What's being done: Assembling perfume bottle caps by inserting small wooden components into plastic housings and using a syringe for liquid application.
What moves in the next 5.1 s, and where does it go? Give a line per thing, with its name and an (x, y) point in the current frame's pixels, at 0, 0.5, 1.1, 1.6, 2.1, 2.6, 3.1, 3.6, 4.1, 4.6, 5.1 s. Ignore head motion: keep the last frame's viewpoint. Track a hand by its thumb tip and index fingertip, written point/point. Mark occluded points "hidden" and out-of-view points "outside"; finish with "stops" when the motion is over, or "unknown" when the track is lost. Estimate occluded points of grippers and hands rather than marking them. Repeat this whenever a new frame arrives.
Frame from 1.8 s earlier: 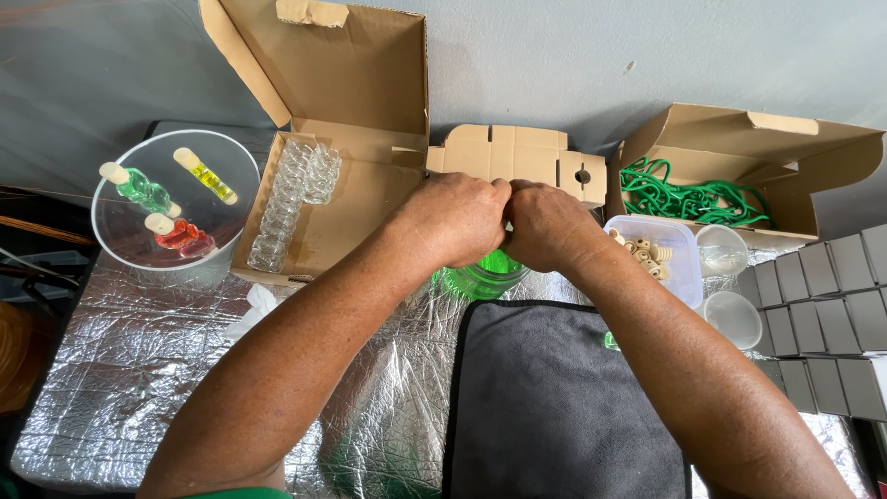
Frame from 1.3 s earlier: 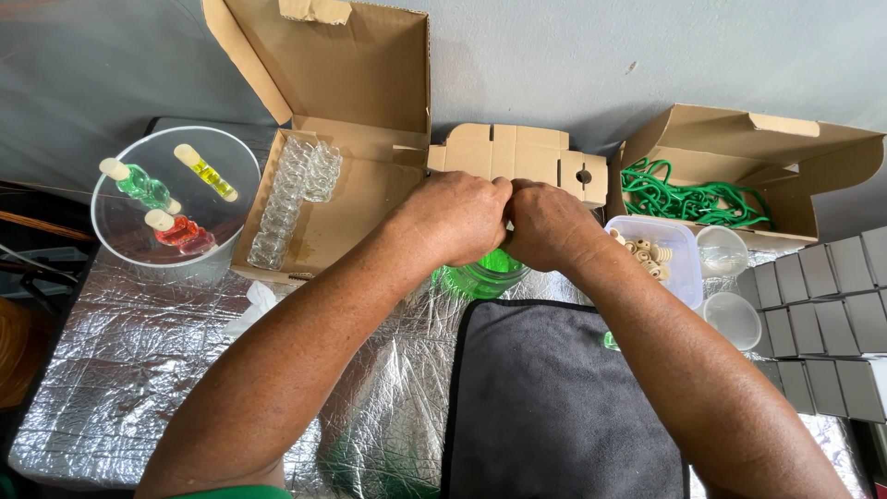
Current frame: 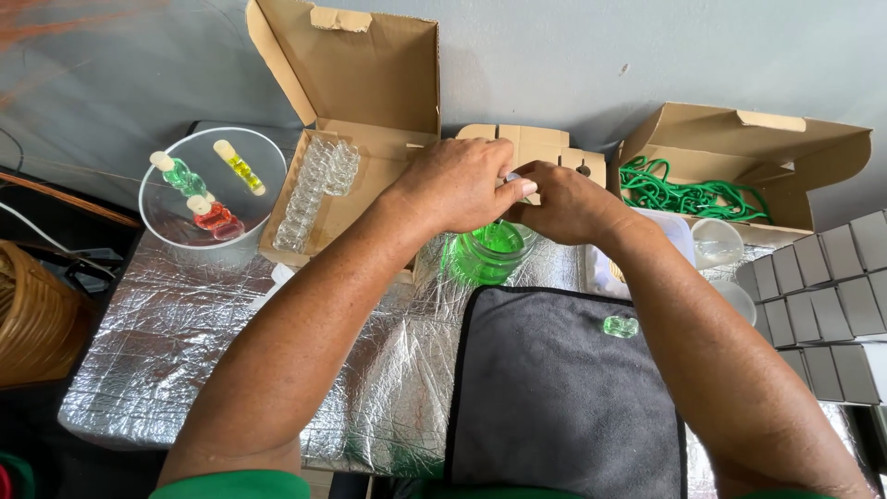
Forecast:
clear plastic syringe: (521, 189) (538, 206) (598, 222) (730, 305) (729, 267) (703, 208) (742, 204) (718, 205) (714, 210) (701, 211) (702, 213)
small glass perfume bottle: (621, 327) (621, 327) (621, 327) (616, 326) (620, 298) (610, 279) (634, 273) (630, 277) (631, 280) stops
left hand: (525, 187)/(496, 182) (595, 358)/(580, 333) (610, 354)/(594, 299) (621, 346)/(623, 304) (630, 315)/(632, 290) (635, 290)/(643, 269) (633, 237)/(665, 249) (629, 239)/(662, 246) (632, 240)/(669, 246) (640, 242)/(666, 239) (627, 242)/(660, 249)
right hand: (501, 208)/(507, 195) (532, 225)/(538, 212) (596, 219)/(586, 208) (749, 308)/(728, 294) (748, 270)/(738, 249) (703, 214)/(788, 152) (740, 212)/(827, 151) (712, 211)/(798, 150) (707, 217)/(786, 153) (693, 222)/(775, 153) (691, 218)/(763, 159)

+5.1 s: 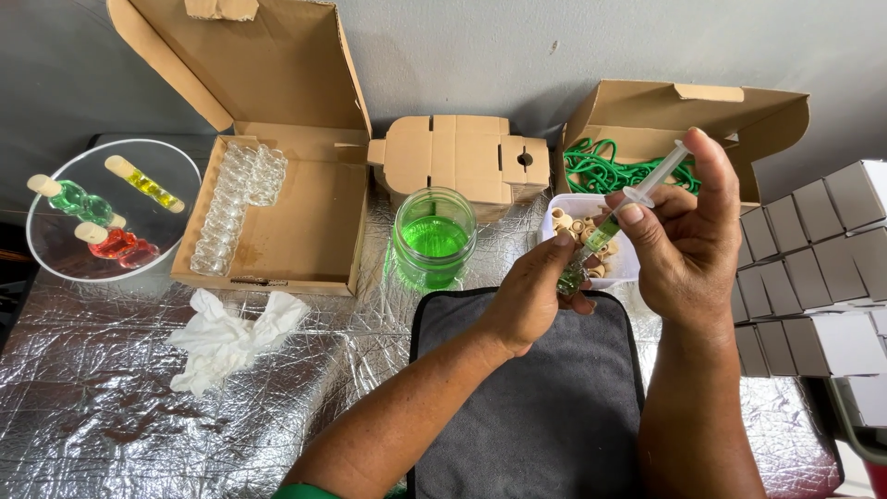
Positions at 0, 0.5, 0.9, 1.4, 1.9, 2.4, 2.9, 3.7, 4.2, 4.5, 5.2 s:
clear plastic syringe: (635, 200) (635, 198) (631, 201) (631, 200) (630, 203) (629, 204) (630, 205) (629, 207) (627, 206) (624, 208) (621, 215)
right hand: (625, 206)/(690, 137) (628, 201)/(689, 136) (630, 203)/(685, 142) (629, 202)/(680, 142) (631, 203)/(675, 147) (631, 205)/(669, 152) (635, 203)/(671, 155) (636, 203)/(667, 158) (636, 201)/(664, 160) (634, 202)/(660, 166) (635, 202)/(658, 173)

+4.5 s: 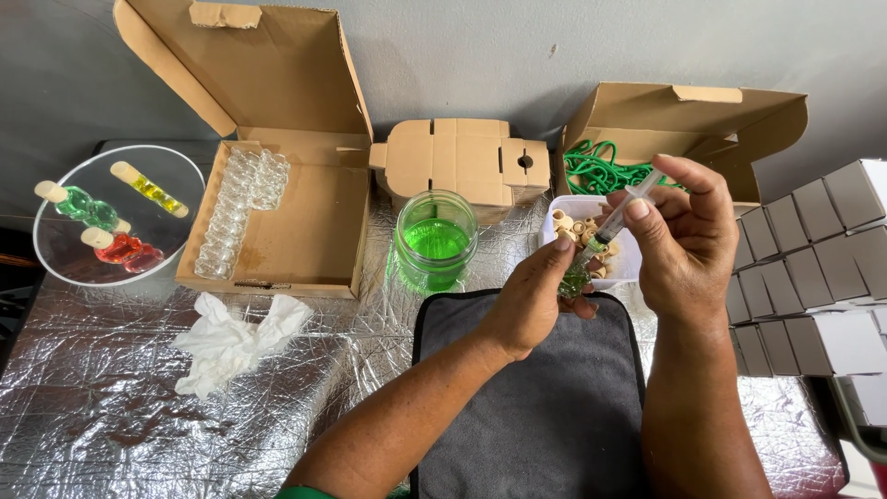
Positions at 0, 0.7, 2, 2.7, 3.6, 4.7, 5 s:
clear plastic syringe: (624, 209) (620, 216) (625, 241) (667, 270) (620, 317) (675, 213) (667, 223)
small glass perfume bottle: (574, 279) (576, 278) (576, 279) (606, 297) (573, 329) (564, 324) (565, 325)
left hand: (566, 237)/(605, 236) (568, 239)/(607, 239) (593, 296)/(601, 277) (626, 317)/(629, 282) (586, 344)/(587, 317) (570, 340)/(572, 314) (571, 342)/(573, 315)
right hand: (633, 203)/(658, 167) (634, 204)/(657, 175) (645, 236)/(674, 209) (681, 272)/(713, 242) (624, 321)/(646, 299) (682, 210)/(701, 187) (674, 213)/(679, 197)

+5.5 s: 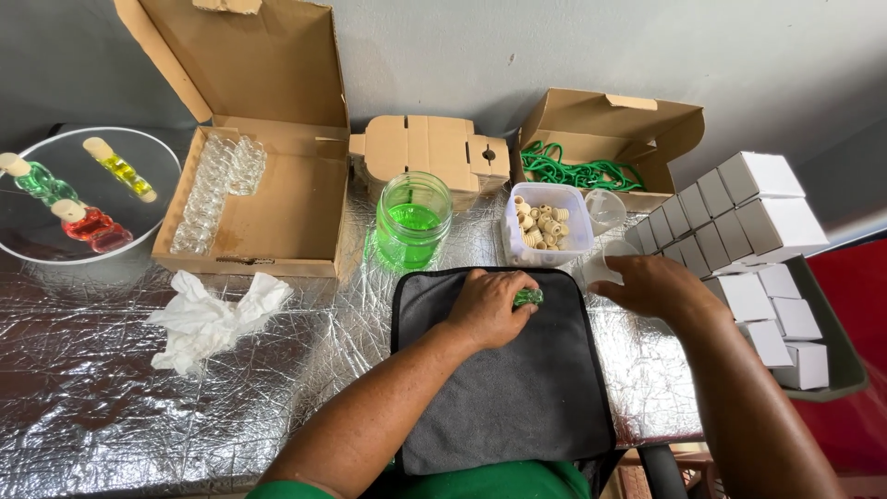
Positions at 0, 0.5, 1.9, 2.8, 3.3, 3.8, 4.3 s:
right hand: (592, 285)/(607, 267) (605, 283)/(604, 271) (611, 275)/(605, 260) (599, 285)/(592, 272) (606, 282)/(603, 260) (610, 280)/(605, 265) (618, 277)/(613, 263)

